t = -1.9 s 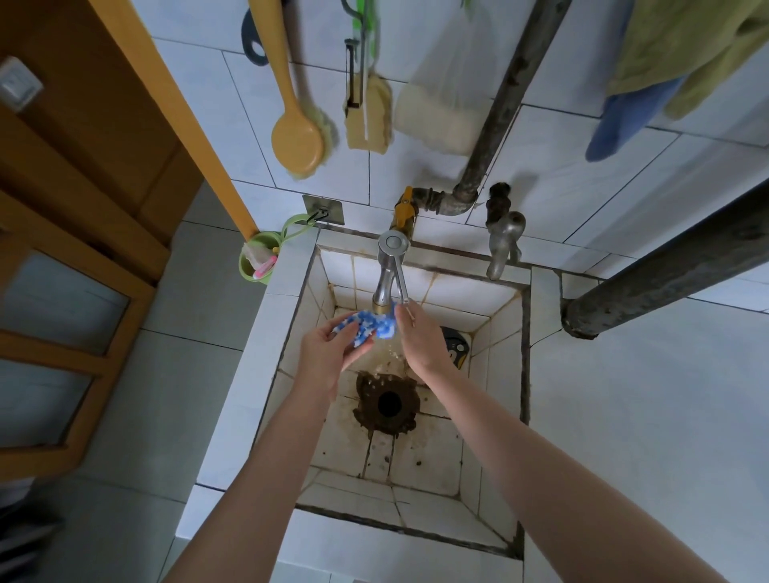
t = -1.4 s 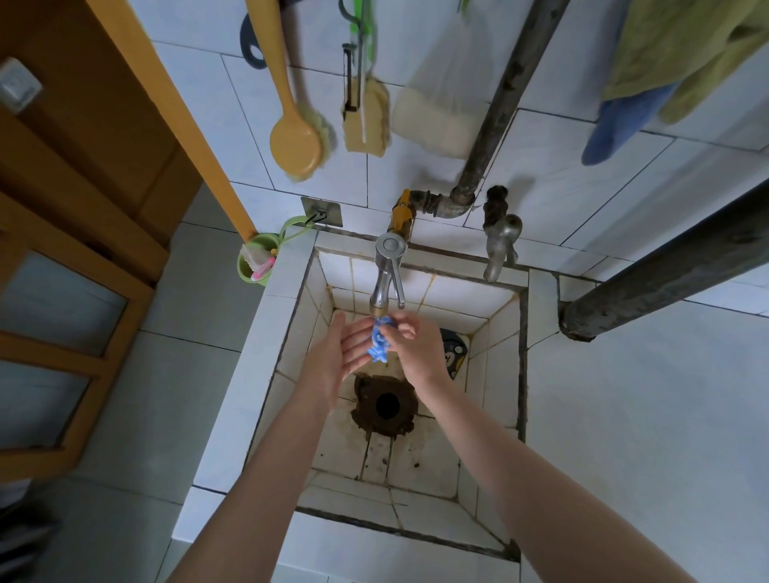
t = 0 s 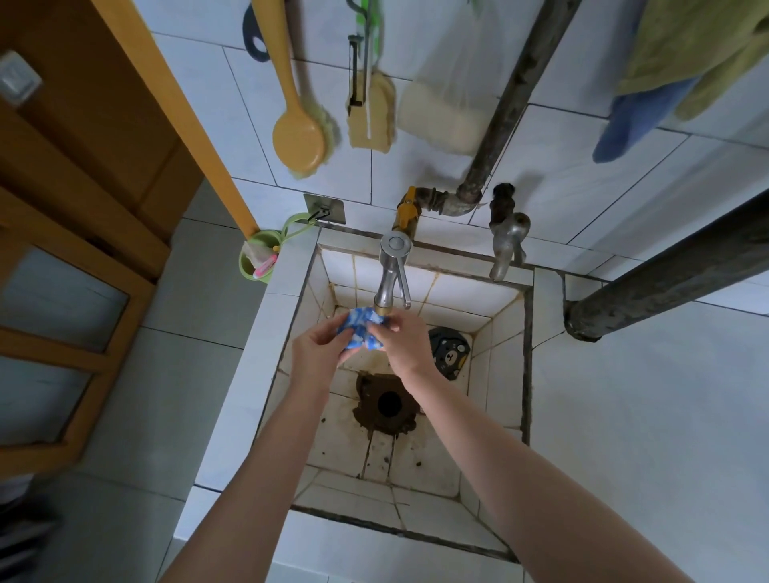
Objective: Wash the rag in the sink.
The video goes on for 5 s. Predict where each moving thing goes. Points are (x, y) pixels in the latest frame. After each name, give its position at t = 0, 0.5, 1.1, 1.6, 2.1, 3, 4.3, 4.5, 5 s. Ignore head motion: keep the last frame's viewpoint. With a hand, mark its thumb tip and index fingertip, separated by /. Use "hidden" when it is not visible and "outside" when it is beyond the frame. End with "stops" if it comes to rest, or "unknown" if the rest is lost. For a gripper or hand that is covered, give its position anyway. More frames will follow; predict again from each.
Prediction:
blue and white rag: (363, 328) (370, 322) (362, 326) (387, 331) (372, 331) (374, 335) (373, 329) (376, 334) (371, 328)
left hand: (351, 332)/(347, 312) (361, 328)/(359, 308) (355, 332)/(353, 312) (373, 327)/(377, 313) (367, 328)/(370, 311) (363, 336)/(360, 323) (364, 333)/(369, 319) stops
right hand: (368, 318)/(370, 323) (379, 320)/(377, 326) (369, 315)/(361, 324) (390, 320)/(392, 315) (367, 322)/(357, 317) (384, 306)/(372, 320) (376, 329)/(368, 318) (379, 318)/(375, 319) (373, 320)/(366, 332)

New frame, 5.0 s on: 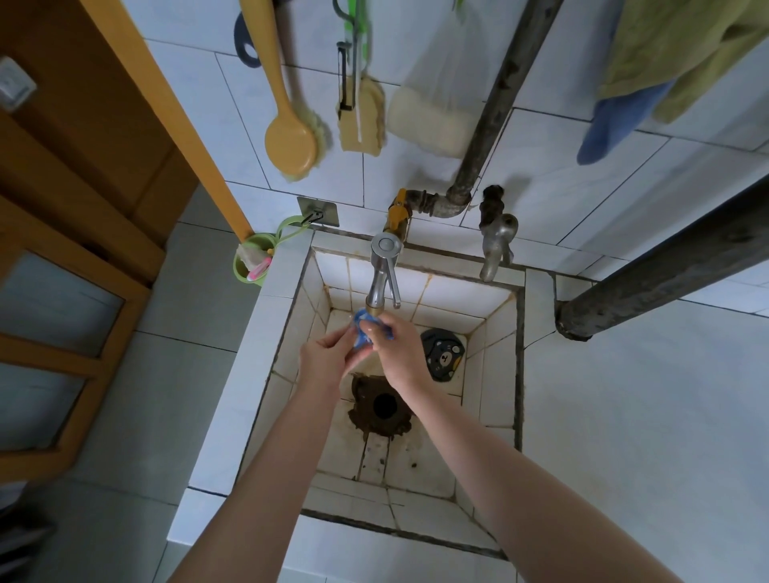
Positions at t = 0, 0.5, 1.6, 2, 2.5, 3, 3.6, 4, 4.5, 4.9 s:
blue and white rag: (364, 329) (364, 328) (362, 327) (362, 328) (362, 321) (368, 329) (382, 323) (392, 326) (384, 326) (360, 347)
left hand: (358, 331)/(360, 324) (354, 330)/(357, 328) (351, 326)/(355, 318) (346, 328)/(353, 318) (350, 325)/(351, 312) (359, 329)/(359, 316) (364, 320)/(365, 307) (378, 322)/(373, 314) (348, 318)/(346, 315) (364, 324)/(367, 323)
right hand: (365, 320)/(359, 333) (363, 321)/(354, 327) (362, 323)/(350, 326) (379, 306)/(372, 307) (366, 322)/(366, 303) (386, 309)/(375, 314) (387, 312)/(383, 311) (393, 316)/(391, 312) (389, 317)/(384, 307) (375, 332)/(362, 324)

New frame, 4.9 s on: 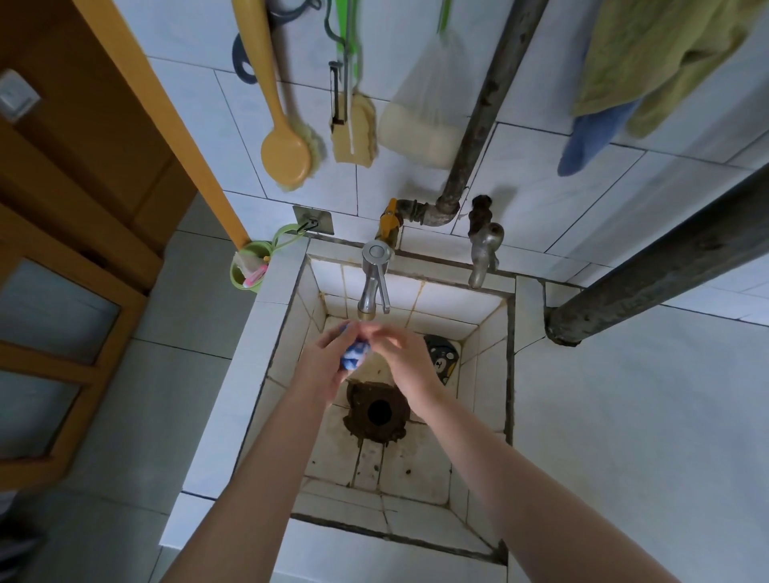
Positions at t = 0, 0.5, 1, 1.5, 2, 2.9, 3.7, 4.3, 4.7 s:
blue and white rag: (353, 352) (363, 337) (360, 346) (364, 340) (354, 341) (360, 340) (367, 330) stops
right hand: (367, 337)/(355, 330) (374, 305)/(372, 308) (366, 314)/(361, 328) (374, 325)/(365, 322) (354, 329)/(344, 326) (363, 320)/(353, 327) (377, 317)/(366, 315) (376, 317)/(364, 318) (364, 317)/(357, 323)

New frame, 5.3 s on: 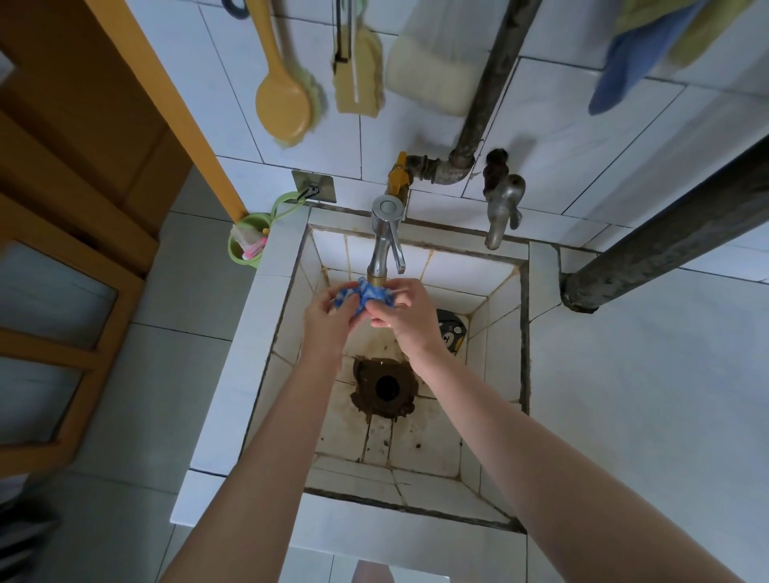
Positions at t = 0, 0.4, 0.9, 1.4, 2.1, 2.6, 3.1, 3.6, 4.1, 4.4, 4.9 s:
blue and white rag: (367, 297) (363, 303) (377, 324) (363, 345) (377, 360) (386, 366) (386, 351) (389, 366) (371, 361) stops
left hand: (356, 297)/(353, 285) (355, 298)/(349, 288) (365, 315)/(360, 305) (357, 335)/(352, 321) (365, 339)/(362, 321) (371, 344)/(370, 329) (373, 327)/(395, 326) (416, 338)/(405, 346) (400, 338)/(389, 362) (409, 340)/(381, 379) (391, 335)/(380, 383)
right hand: (366, 300)/(381, 289) (372, 293)/(375, 290) (413, 258)/(396, 251) (410, 285)/(368, 271) (388, 376)/(389, 365) (384, 378)/(382, 358) (393, 358)/(398, 315) (385, 383)/(405, 358) (450, 368)/(446, 355) (450, 364)/(442, 359) (447, 366)/(439, 359)

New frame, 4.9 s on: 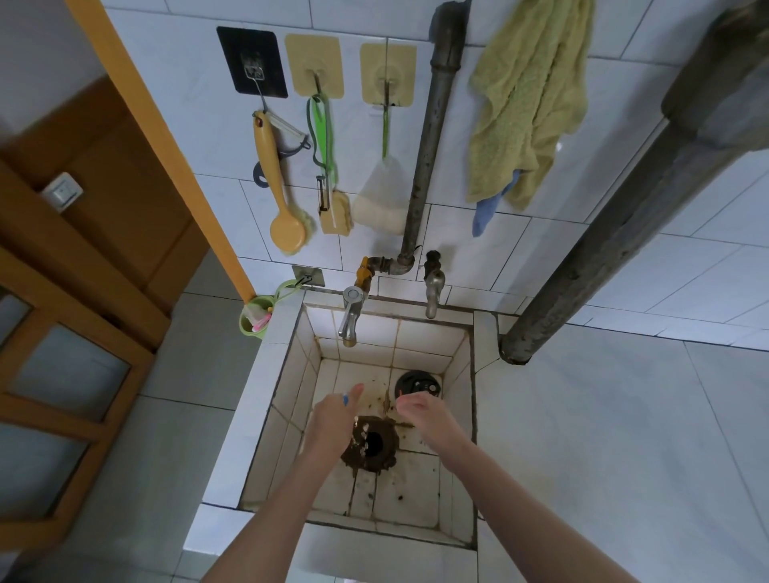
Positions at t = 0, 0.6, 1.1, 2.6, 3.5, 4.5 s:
blue and white rag: (346, 402) (364, 412) (380, 421) hidden (372, 403) (372, 404)
left hand: (360, 381)/(352, 418) (353, 375)/(359, 408) (375, 367)/(378, 382) (363, 396)/(367, 399) (355, 385)/(364, 386) (355, 383)/(364, 380)
right hand: (401, 404)/(398, 401) (394, 405)/(389, 400) (367, 393)/(366, 397) (394, 361)/(390, 401) (379, 400)/(379, 387) (360, 412)/(367, 400)

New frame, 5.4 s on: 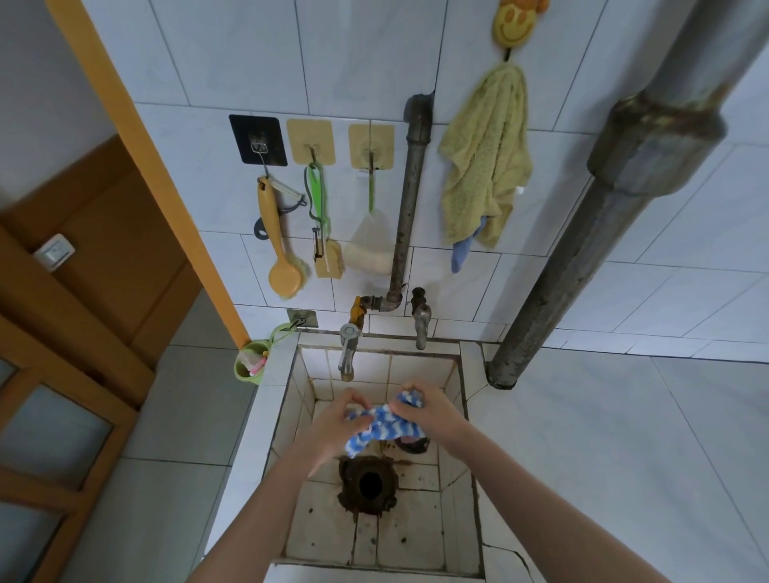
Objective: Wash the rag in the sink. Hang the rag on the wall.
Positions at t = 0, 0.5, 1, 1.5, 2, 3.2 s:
blue and white rag: (383, 424) (388, 415) (445, 408) (673, 339) outside outside
left hand: (374, 417)/(370, 408) (393, 429)/(383, 415) (443, 394)/(444, 383) (677, 335)/(669, 332) outside outside
right hand: (390, 403)/(397, 400) (401, 416)/(401, 409) (460, 394)/(465, 387) (690, 342)/(688, 330) outside outside

